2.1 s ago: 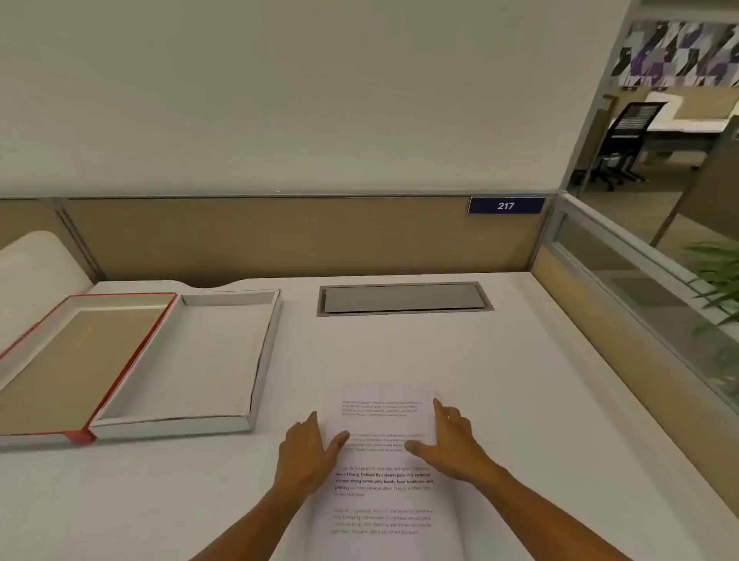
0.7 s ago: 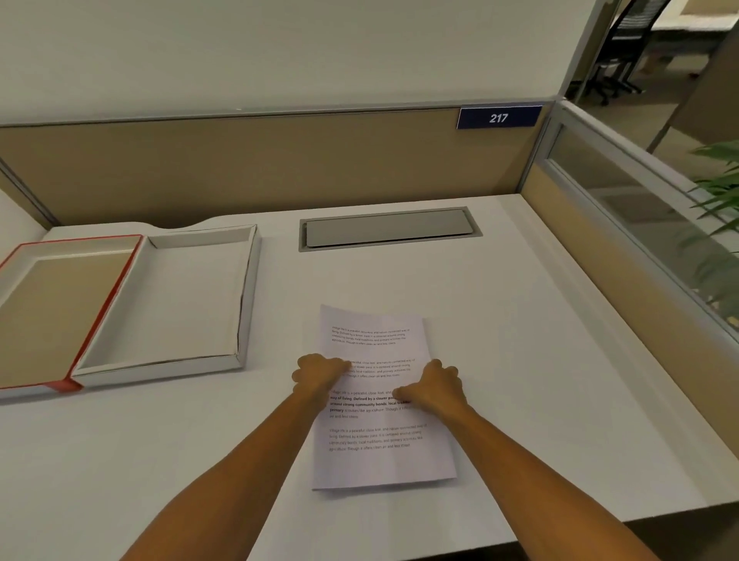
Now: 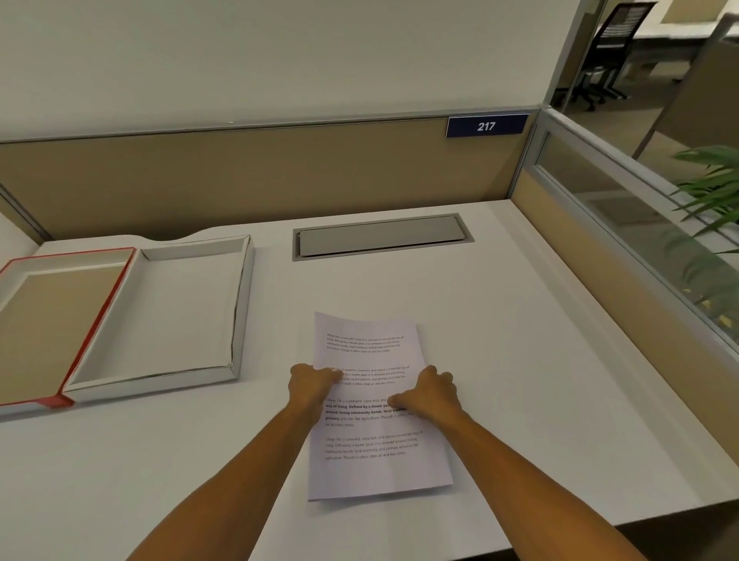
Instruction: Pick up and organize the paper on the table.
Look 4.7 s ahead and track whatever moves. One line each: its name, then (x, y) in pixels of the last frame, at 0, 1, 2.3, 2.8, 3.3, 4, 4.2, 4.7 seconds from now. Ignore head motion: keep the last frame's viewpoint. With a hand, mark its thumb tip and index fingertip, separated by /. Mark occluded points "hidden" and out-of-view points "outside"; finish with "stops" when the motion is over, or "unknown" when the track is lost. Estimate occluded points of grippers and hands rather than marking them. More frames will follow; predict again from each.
stack of printed paper: (373, 403) (373, 389) (371, 348) (369, 350) (371, 342) (368, 346) stops
left hand: (342, 377)/(329, 374) (338, 359)/(324, 339) (330, 352)/(310, 321) (332, 363)/(316, 338) (332, 366)/(312, 338) (325, 380)/(308, 351) (333, 374)/(303, 345) (314, 357)/(300, 330)
right hand: (384, 400)/(422, 379) (406, 345)/(426, 326) (406, 343)/(411, 323) (409, 353)/(418, 326) (409, 352)/(412, 326) (412, 362)/(411, 336) (411, 359)/(412, 332) (420, 343)/(416, 318)

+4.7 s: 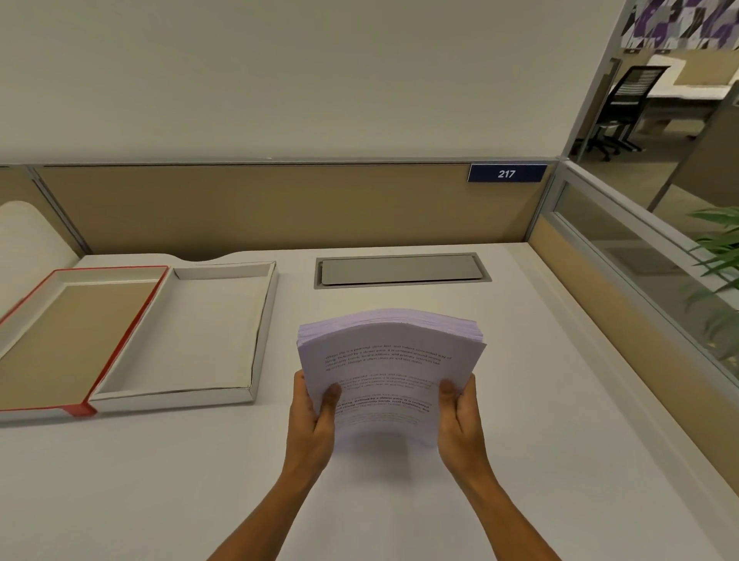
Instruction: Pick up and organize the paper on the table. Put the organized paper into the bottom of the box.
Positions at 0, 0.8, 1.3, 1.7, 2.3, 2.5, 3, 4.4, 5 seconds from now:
stack of printed paper: (389, 379) (392, 379) (390, 380) (388, 382) (374, 376) (348, 368) (263, 348) (207, 329) (208, 331)
left hand: (335, 385)/(325, 357) (347, 387)/(322, 351) (337, 387)/(326, 361) (329, 388)/(321, 363) (318, 385)/(320, 374) (296, 371)/(296, 360) (206, 345)/(208, 350) (161, 321)/(162, 323) (164, 320)/(164, 322)
right hand: (440, 379)/(438, 353) (437, 378)/(446, 351) (437, 379)/(436, 350) (439, 379)/(437, 354) (423, 376)/(415, 372) (396, 356)/(387, 353) (306, 328)/(300, 336) (238, 309)/(236, 314) (231, 314)/(232, 315)

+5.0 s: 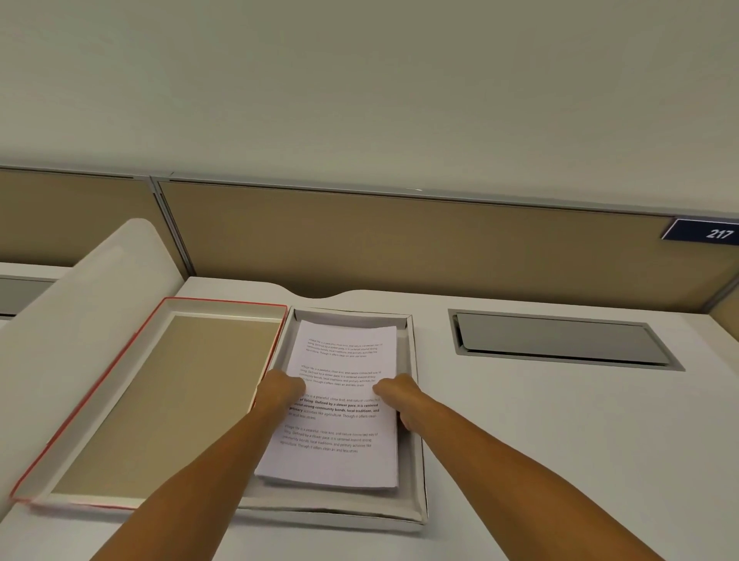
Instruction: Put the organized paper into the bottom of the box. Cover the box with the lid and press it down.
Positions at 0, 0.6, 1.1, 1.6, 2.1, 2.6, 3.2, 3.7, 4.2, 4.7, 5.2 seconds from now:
stack of printed paper: (338, 400) (338, 400) (337, 401) (337, 400) (339, 400) (349, 387) stops
left hand: (295, 387)/(295, 389) (293, 391)/(289, 396) (291, 389)/(283, 395) (293, 391)/(286, 397) (308, 391)/(302, 395) (345, 366)/(315, 329) (518, 308)/(466, 206) (729, 236)/(647, 76) outside outside (610, 151)/(548, 58)
right hand: (377, 391)/(374, 389) (369, 397)/(390, 385) (372, 393)/(406, 378) (370, 394)/(406, 375) (367, 408)/(391, 374) (405, 390)/(409, 347) (586, 301)/(618, 225) (738, 221)/outside outside outside (688, 125)/outside

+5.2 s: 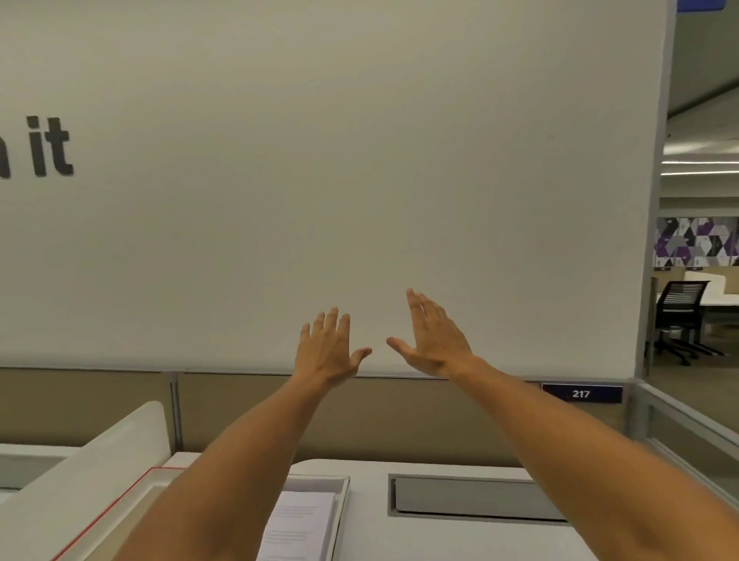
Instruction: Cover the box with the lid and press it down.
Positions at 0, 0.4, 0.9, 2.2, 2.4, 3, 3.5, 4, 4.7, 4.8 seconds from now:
red-edged box lid: (125, 520) (125, 520) (125, 520) (132, 514) (161, 492) (217, 506) (226, 526) (248, 528) (258, 550) (257, 548)
left hand: (370, 347)/(344, 313) (255, 438)/(237, 426) outside outside outside outside outside outside outside/(193, 549) (229, 554)/(209, 521)
right hand: (389, 337)/(411, 288) (304, 417)/(322, 370) (212, 527)/(238, 477) outside/(191, 519) (173, 513)/(195, 497) (240, 478)/(252, 483) (259, 497)/(275, 506) (297, 528)/(306, 544) outside/(334, 538) outside/(312, 518)

